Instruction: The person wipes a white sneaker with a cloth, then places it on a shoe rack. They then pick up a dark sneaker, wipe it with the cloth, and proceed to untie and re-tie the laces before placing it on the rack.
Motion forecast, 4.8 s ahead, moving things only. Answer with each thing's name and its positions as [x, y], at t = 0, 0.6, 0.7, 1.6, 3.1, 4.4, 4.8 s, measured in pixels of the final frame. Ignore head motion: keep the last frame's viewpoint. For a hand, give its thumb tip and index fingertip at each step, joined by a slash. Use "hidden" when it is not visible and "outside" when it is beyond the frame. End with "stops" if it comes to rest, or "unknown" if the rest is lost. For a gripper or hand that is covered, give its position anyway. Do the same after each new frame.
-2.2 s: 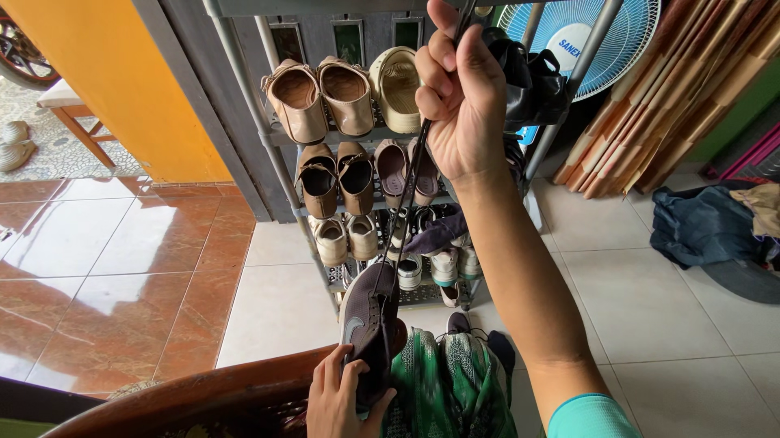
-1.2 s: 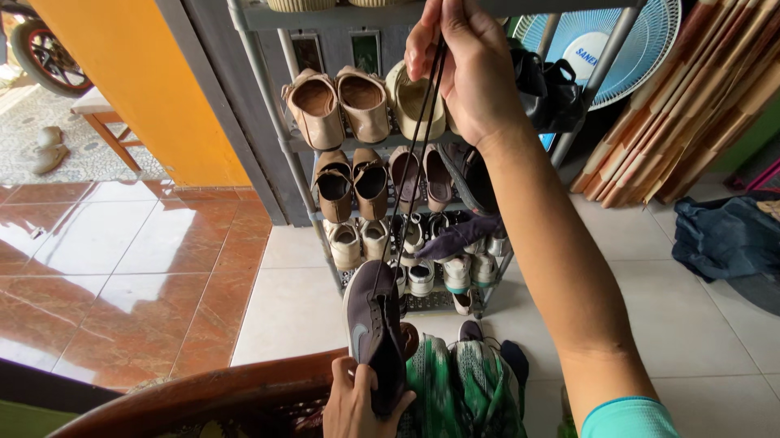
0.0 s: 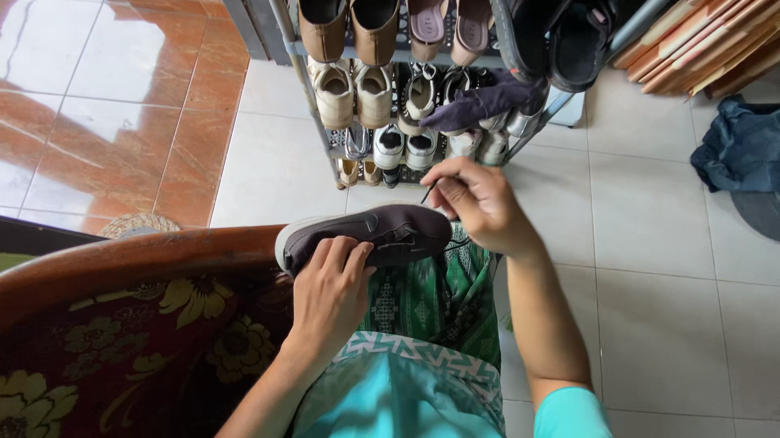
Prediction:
dark sneaker with white sole: [366, 237] [355, 230] [358, 235] [355, 227] [344, 201] [341, 191] [344, 215]
black shoelace: [430, 192] [391, 242] [385, 252] [378, 255] [285, 257] [171, 252] [304, 247]
left hand: [368, 268]/[367, 245] [339, 264]/[361, 243] [333, 260]/[355, 244] [354, 261]/[365, 251] [194, 335]/[209, 324] [61, 279]/outside [375, 200]/[367, 152]
right hand: [439, 182]/[427, 184] [404, 244]/[398, 240] [397, 255]/[391, 248] [384, 258]/[378, 254] [370, 271]/[372, 237] [342, 264]/[364, 236] [344, 264]/[366, 237]

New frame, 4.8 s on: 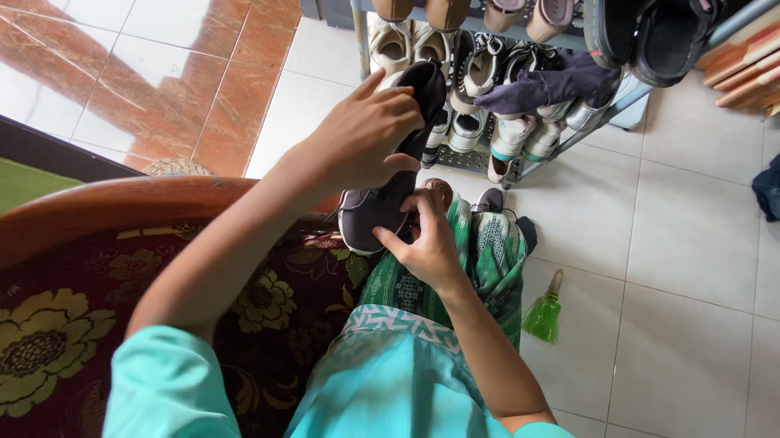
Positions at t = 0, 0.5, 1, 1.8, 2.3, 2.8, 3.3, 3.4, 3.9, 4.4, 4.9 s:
dark sneaker with white sole: [388, 183] [405, 158] [382, 123] [429, 175] [426, 182] [426, 183] [432, 189] [439, 191] [441, 192] [433, 188] [422, 191]
black shoelace: [341, 209] [341, 209] [341, 209] [427, 207] [429, 216] [434, 215] [442, 217] [445, 219] [447, 221] [448, 212] [445, 220]
left hand: [425, 171]/[424, 120] [415, 147]/[388, 159] [383, 140]/[389, 131] [378, 200]/[402, 182] [396, 202]/[411, 193] [403, 209]/[413, 198] [408, 213]/[413, 203] [411, 215]/[414, 204] stops
right hand: [378, 233]/[404, 210] [389, 231]/[414, 216] [443, 214]/[443, 218] [428, 218]/[431, 212] [427, 219]/[433, 217] [432, 217]/[435, 217] [438, 219]/[442, 218] [440, 220]/[446, 218] [443, 227]/[454, 224] [438, 219]/[448, 203] [450, 219]/[454, 223]

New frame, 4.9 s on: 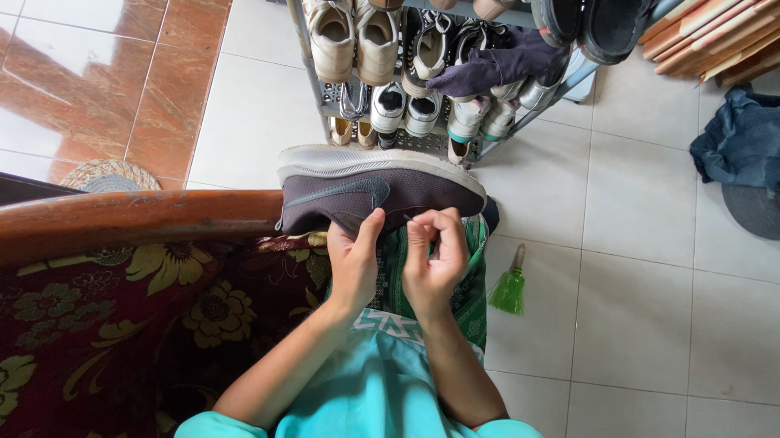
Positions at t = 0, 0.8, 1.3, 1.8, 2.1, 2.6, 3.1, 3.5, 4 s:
dark sneaker with white sole: [381, 189] [363, 168] [377, 172] [385, 185] [393, 211] [389, 211] stops
black shoelace: [408, 218] [571, 264] [571, 265] [584, 289] [455, 279] [400, 220] [393, 221] [392, 226] [391, 228]
left hand: [376, 213]/[375, 205] [345, 173]/[360, 163] [377, 223]/[368, 190] [368, 209]/[376, 193] [381, 237]/[389, 213] [380, 233]/[389, 211] [374, 235]/[384, 215] [382, 239]/[389, 230] [381, 240]/[380, 237]
right hand: [412, 218]/[416, 222] outside outside/[762, 395] outside/[764, 379] [524, 247]/[531, 237] [414, 219]/[408, 213] [400, 223]/[395, 215] [405, 226]/[405, 215] [405, 229]/[410, 219]

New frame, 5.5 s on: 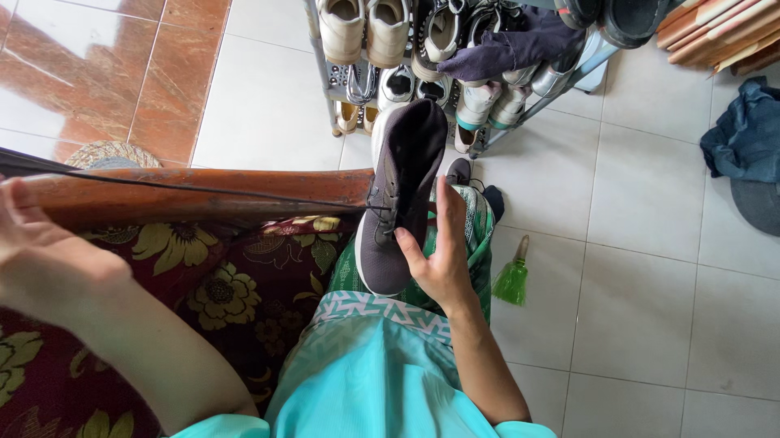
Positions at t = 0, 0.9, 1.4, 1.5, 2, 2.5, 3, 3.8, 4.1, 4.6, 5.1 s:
black shoelace: [207, 190] [382, 219] [320, 249] [275, 273] [201, 301] [393, 224] [397, 239] [400, 215] [397, 212] [406, 201] [410, 202]
left hand: [16, 198]/[8, 194] [374, 222]/[366, 212] [228, 290]/[218, 288] [114, 334]/[96, 329] [56, 327]/outside [371, 241]/[386, 211] [390, 279]/[403, 267] [388, 220]/[386, 210] [388, 211]/[382, 203] [395, 201]/[390, 194] [402, 208]/[397, 200]
right hand: [400, 230]/[443, 177] [404, 221]/[433, 168] [405, 220]/[432, 166] [406, 221]/[431, 167] [408, 222]/[433, 168] [428, 200]/[433, 188] [404, 265]/[401, 260] [427, 191]/[436, 178] [406, 184]/[423, 194] [429, 189]/[429, 203] [428, 194]/[424, 199]

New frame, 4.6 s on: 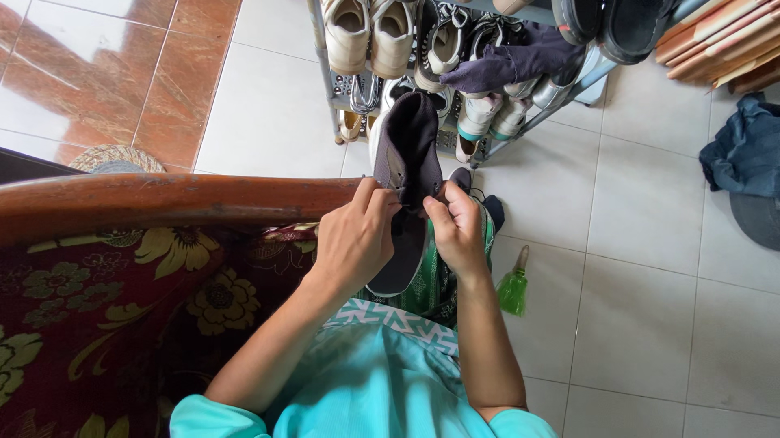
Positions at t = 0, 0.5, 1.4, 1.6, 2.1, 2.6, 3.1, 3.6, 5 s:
black shoelace: [406, 208] [409, 209] [416, 203] [421, 215] [466, 212] [584, 252] [592, 278] [598, 274] [407, 201]
left hand: [395, 208]/[390, 201] [402, 216]/[397, 207] [400, 204]/[405, 195] [385, 184]/[411, 154] [375, 187]/[388, 162] [377, 186]/[382, 168] [387, 214]/[389, 169] [402, 216]/[392, 165] [393, 202]/[392, 180]
right hand: [429, 197]/[429, 210] [428, 202]/[424, 207] [425, 209]/[425, 206] [431, 211]/[431, 212] [522, 222]/[515, 217] [752, 325]/[737, 316] outside outside [413, 191]/[412, 193]

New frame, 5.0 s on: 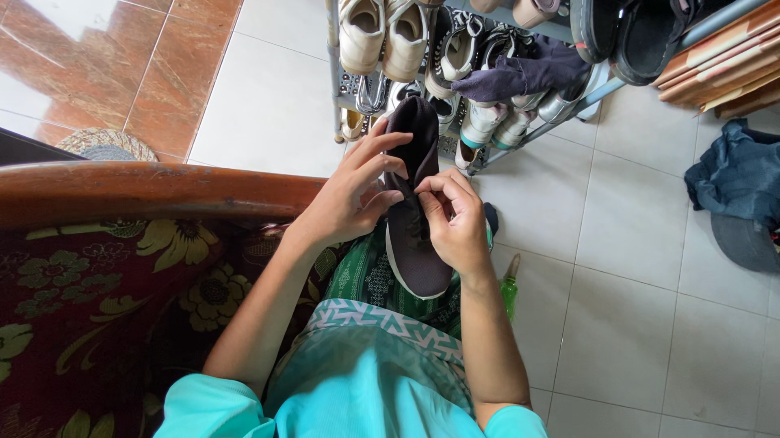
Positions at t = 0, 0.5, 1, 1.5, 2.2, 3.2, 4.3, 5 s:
left hand: [400, 201]/[402, 178] [397, 199]/[405, 175] [395, 201]/[410, 172] [402, 201]/[410, 173] [402, 201]/[410, 175] [402, 200]/[407, 176] [402, 203]/[418, 172] [399, 202]/[419, 166]

